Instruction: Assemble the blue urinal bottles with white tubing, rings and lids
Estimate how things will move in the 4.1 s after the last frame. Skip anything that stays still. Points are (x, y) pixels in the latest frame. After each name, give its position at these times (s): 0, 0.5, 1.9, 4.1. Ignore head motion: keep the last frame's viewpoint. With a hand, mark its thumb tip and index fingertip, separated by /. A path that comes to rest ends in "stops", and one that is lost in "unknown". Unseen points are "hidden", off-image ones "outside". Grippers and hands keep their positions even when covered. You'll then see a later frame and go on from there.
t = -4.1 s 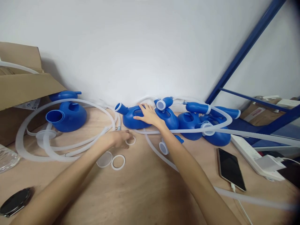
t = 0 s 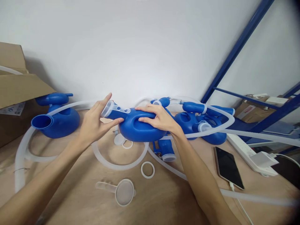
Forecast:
blue urinal bottle: (141, 125) (138, 123) (139, 126) (166, 109)
white tube with strapped cap: (117, 167) (117, 157) (116, 158) (119, 50)
left hand: (124, 119)/(112, 92) (120, 121)/(113, 94) (121, 120)/(119, 115) (76, 124)/(91, 124)
right hand: (138, 118)/(133, 109) (137, 122)/(131, 112) (127, 120)/(126, 113) (175, 89)/(174, 89)

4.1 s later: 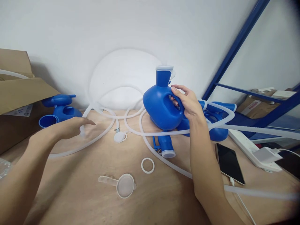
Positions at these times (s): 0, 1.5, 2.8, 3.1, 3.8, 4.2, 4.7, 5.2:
blue urinal bottle: (163, 106) (146, 118) (137, 123) stops
blue receiver cup with hook handle: (165, 145) (165, 145) (165, 145) (165, 145) (165, 145) (161, 148) (172, 140) (154, 94)
white tube with strapped cap: (117, 51) (110, 42) (74, 103) (70, 106) (105, 117) (107, 133) hidden hidden
left hand: (79, 124)/(93, 123) (93, 100)/(93, 86) (107, 114)/(106, 109) (113, 113)/(115, 114) (63, 82)/(55, 84) (70, 80)/(67, 74) unknown
right hand: (171, 86)/(171, 87) (144, 112)/(140, 105) (144, 99)/(147, 98) (146, 96)/(150, 97) (159, 143)/(147, 121) (170, 151)/(147, 137) (176, 141)/(166, 121) (178, 86)/(173, 72)

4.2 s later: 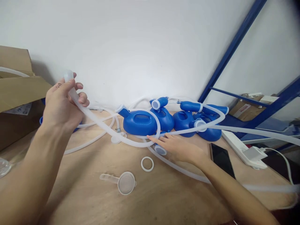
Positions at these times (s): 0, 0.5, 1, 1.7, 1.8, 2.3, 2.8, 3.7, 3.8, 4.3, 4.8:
blue receiver cup with hook handle: (161, 146) (172, 138) (158, 96) (149, 101) (147, 103) (151, 103) (158, 93) (153, 97) (147, 100) (153, 99) (153, 99)
white tube with strapped cap: (110, 131) hidden hidden (122, 149) (123, 148) (127, 161) (129, 157) (127, 160) (129, 160) (129, 157) (128, 157)
right hand: (169, 149)/(147, 136) (175, 139)/(165, 121) (179, 89)/(174, 77) (156, 100)/(163, 90) (151, 103)/(161, 93) (152, 102)/(159, 91) (166, 90)/(169, 80) (158, 95)/(165, 87) (153, 100)/(162, 90) (159, 98)/(166, 90) (159, 97)/(165, 89)

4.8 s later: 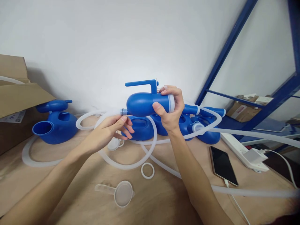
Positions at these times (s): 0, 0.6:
blue receiver cup with hook handle: (148, 104) (134, 105)
left hand: (131, 114)/(131, 125) (122, 118)/(116, 114)
right hand: (154, 103)/(160, 94) (143, 108)/(146, 88)

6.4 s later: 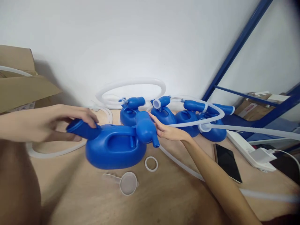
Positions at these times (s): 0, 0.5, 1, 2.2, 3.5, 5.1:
blue receiver cup with hook handle: (146, 128) (152, 117) (146, 112) (143, 120) (141, 109) (135, 117)
white ring: hidden (114, 137) hidden (127, 118) hidden (126, 113)
white ring: (151, 164) (151, 164) (151, 164) (151, 164) (154, 166) (112, 131)
right hand: (153, 134)/(146, 111) (154, 115)/(150, 107) (146, 118)/(145, 101) (145, 130)/(138, 111) (142, 115)/(144, 97) (135, 121)/(136, 110)

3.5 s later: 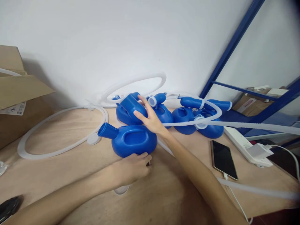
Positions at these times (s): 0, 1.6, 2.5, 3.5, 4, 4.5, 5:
blue receiver cup with hook handle: (134, 107) (128, 115) (151, 117) (146, 121) (150, 124) (136, 113) (138, 118)
white ring: hidden (119, 111) (134, 117) hidden hidden hidden hidden
white ring: (148, 164) (104, 130) hidden (103, 127) (103, 127) hidden hidden
translucent lid with strap: (121, 189) (121, 189) (113, 128) (133, 117) (130, 122) (114, 109) (123, 110)
left hand: (140, 169)/(148, 170) (114, 133)/(117, 122) (115, 140)/(116, 121) (148, 128)/(147, 108) (143, 128)/(147, 115) (112, 94)/(131, 99) (131, 105)/(136, 90)
right hand: (134, 113)/(136, 94) (128, 119)/(130, 108) (151, 123)/(144, 108) (148, 102)/(137, 115) unknown

